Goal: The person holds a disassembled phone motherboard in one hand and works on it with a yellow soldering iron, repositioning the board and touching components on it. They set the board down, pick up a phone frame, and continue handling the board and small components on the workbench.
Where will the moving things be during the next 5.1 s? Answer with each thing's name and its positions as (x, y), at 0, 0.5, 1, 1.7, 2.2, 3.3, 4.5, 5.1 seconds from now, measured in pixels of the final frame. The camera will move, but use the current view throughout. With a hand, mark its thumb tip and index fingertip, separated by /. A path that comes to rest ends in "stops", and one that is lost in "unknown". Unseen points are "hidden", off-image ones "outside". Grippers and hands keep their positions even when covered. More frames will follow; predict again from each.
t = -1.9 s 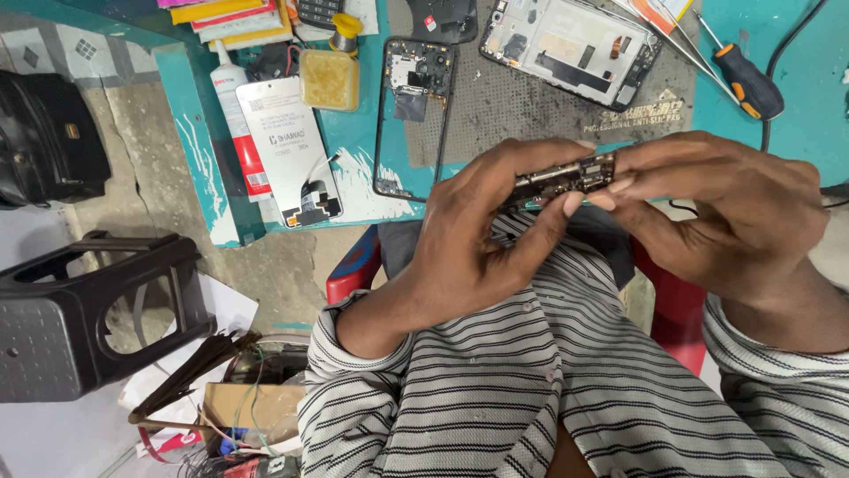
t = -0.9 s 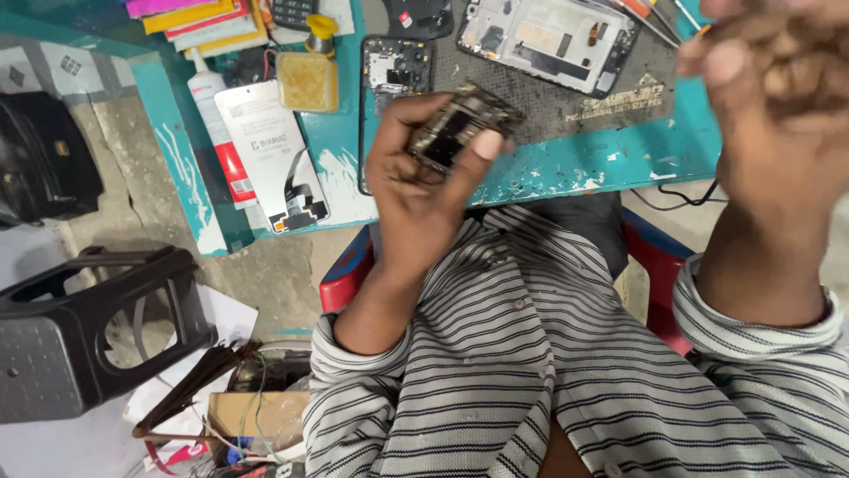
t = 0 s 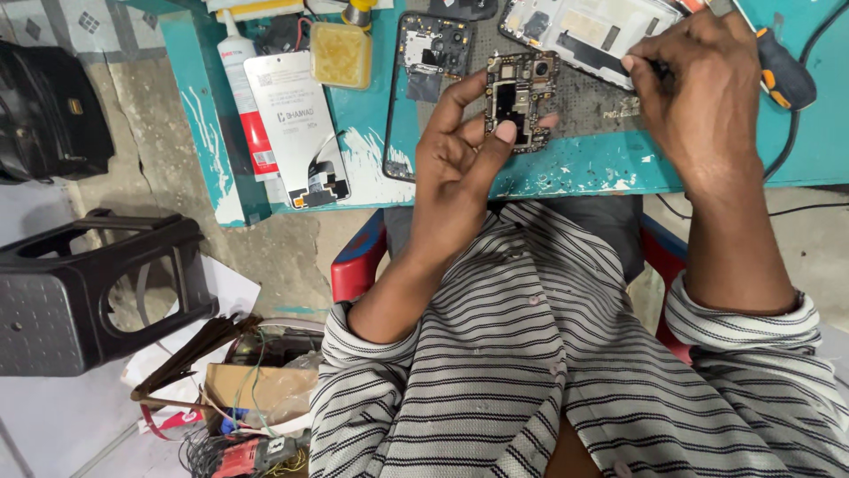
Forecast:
phone motherboard: (520, 101) (524, 107) (521, 115) (547, 115) (555, 120) (568, 146) (541, 122) (551, 130)
tiny dark phone component: hidden hidden hidden (644, 101) (615, 123) (635, 115) hidden hidden
left hand: (512, 126)/(500, 81) (515, 128)/(509, 90) (516, 137)/(497, 112) (540, 152)/(513, 119) (545, 157)/(518, 123) (554, 157)/(548, 125) (544, 156)/(497, 47) (552, 172)/(527, 60)
right hand: (647, 77)/(644, 62) (640, 61)/(650, 62) (665, 53)/(673, 40) (668, 96)/(719, 55) (627, 125)/(677, 84) (654, 127)/(716, 103) (592, 165)/(609, 148) (595, 177)/(617, 154)

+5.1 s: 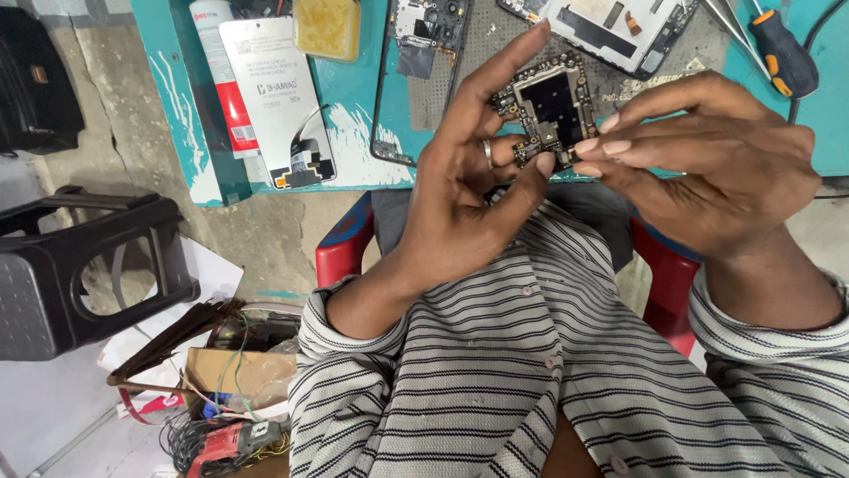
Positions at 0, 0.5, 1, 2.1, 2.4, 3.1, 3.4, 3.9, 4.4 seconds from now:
phone motherboard: (548, 112) (551, 115) (548, 115) (556, 123) (564, 130) (565, 126) (573, 135) (574, 140) (578, 142)
left hand: (548, 156)/(526, 34) (549, 163)/(528, 53) (561, 162)/(530, 41) (561, 161)/(536, 58) (549, 186)/(543, 79) (549, 180)/(534, 88) (562, 181)/(541, 104) (561, 184)/(544, 111) (562, 187)/(546, 113)
right hand: (591, 162)/(616, 138) (588, 163)/(614, 143) (586, 173)/(606, 148) (586, 160)/(620, 118) (585, 163)/(627, 122) (580, 156)/(614, 123) (576, 158)/(609, 147) (592, 155)/(625, 142) (588, 162)/(614, 147)

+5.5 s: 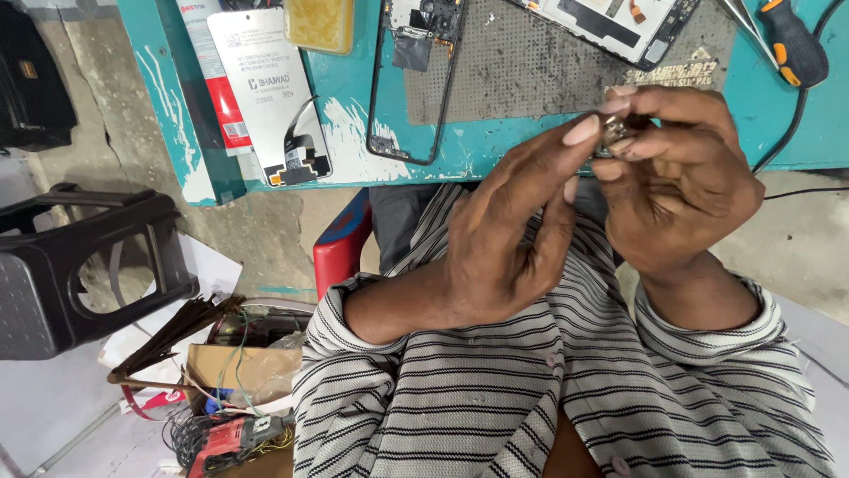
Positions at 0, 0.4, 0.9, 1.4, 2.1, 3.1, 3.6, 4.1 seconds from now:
phone motherboard: (600, 137) (614, 143) (539, 67) (546, 77) (543, 69) (522, 95) (529, 90) (517, 108)
left hand: (570, 182)/(576, 138) (578, 182)/(599, 154) (545, 134)/(485, 36) (534, 115)/(498, 37) (544, 110)/(505, 30) (516, 122)/(488, 55) (522, 119)/(489, 50) (507, 124)/(502, 72)
right hand: (596, 156)/(622, 139) (603, 151)/(646, 137) (598, 109)/(639, 60) (574, 120)/(577, 124) (567, 104)/(582, 98) (540, 122)/(558, 106) (546, 117)/(560, 106) (559, 121)/(568, 88)

